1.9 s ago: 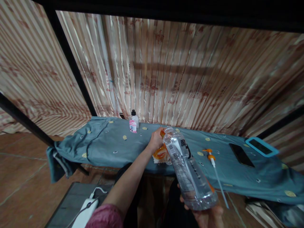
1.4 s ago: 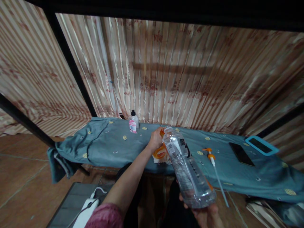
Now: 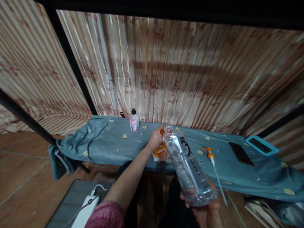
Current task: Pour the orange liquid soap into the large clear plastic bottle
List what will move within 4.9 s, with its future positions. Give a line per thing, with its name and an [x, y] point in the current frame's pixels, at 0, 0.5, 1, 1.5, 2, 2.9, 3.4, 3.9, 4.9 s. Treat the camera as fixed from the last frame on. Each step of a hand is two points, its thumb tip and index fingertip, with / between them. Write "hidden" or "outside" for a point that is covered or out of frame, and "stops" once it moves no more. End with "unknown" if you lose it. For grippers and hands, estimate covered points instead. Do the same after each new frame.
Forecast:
right hand: [216, 203]/[197, 172] [216, 201]/[196, 172] [215, 201]/[196, 171] [214, 200]/[196, 172] [215, 199]/[197, 173] [214, 200]/[196, 172] [214, 199]/[196, 171] [213, 197]/[195, 170] [215, 198]/[196, 170]

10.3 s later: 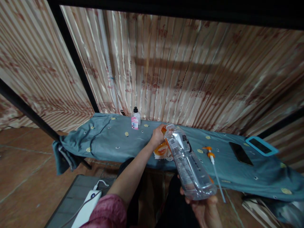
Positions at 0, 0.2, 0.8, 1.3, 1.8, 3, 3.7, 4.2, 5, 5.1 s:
right hand: [214, 196]/[198, 168] [215, 196]/[198, 169] [215, 193]/[197, 167] [210, 191]/[195, 172] [207, 190]/[193, 177] [206, 188]/[192, 175] [208, 188]/[193, 172] [209, 189]/[194, 171] [209, 191]/[193, 172] [209, 191]/[192, 172]

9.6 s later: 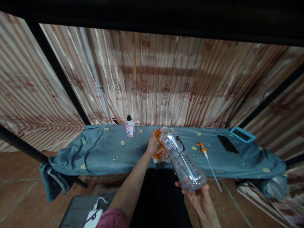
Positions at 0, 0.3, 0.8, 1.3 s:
right hand: [203, 183]/[187, 172] [202, 183]/[189, 165] [203, 183]/[188, 167] [203, 183]/[188, 168]

